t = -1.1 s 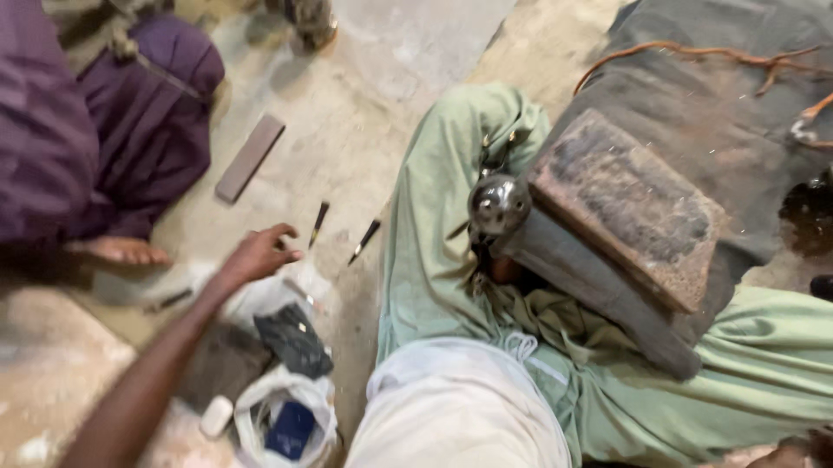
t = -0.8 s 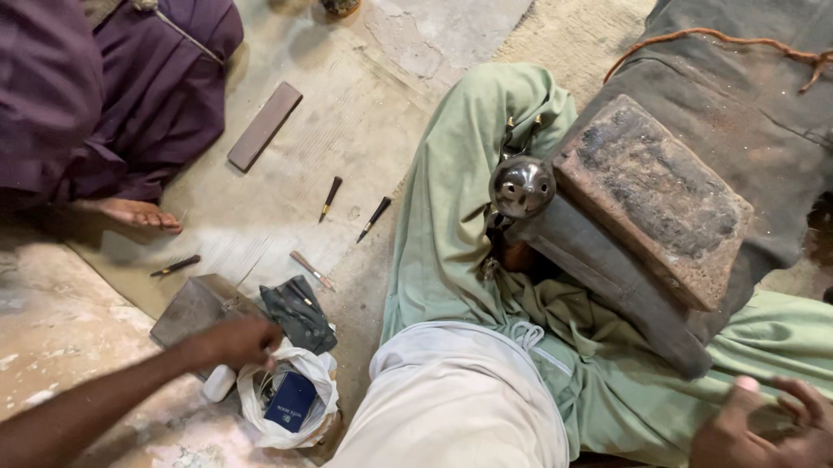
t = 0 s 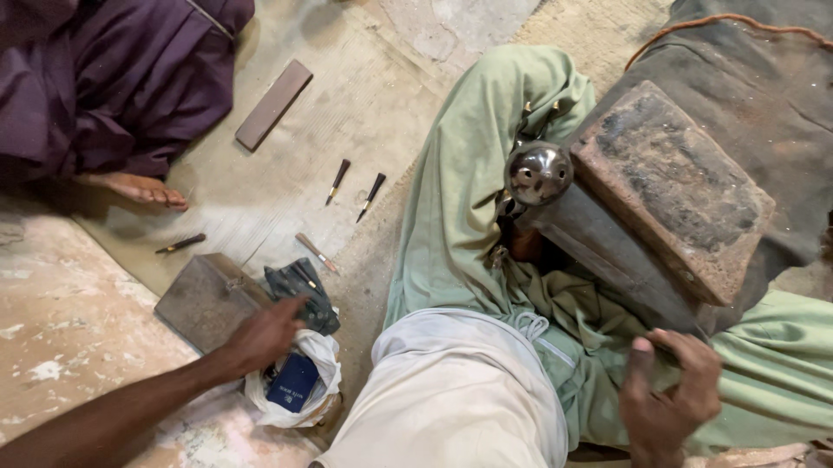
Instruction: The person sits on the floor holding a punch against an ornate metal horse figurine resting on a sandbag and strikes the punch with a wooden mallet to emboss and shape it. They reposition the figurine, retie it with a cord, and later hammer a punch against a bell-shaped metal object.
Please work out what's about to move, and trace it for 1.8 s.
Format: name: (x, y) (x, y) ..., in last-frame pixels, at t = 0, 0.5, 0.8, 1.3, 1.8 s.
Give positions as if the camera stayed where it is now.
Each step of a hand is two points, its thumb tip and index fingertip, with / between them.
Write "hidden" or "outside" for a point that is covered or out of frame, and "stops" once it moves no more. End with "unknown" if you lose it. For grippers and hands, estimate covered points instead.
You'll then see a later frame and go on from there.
white plastic bag with a blue box inside: (294, 380) (300, 375) (291, 370) (274, 361) (266, 357)
left hand: (298, 326)/(301, 303) (309, 370)/(312, 330) (318, 391)/(324, 379) (322, 397)/(315, 393) (333, 383)/(332, 372)
right hand: (645, 341)/(659, 343) (612, 333)/(627, 325) (559, 336)/(565, 326) (538, 344)/(539, 331) (538, 346)/(536, 331)

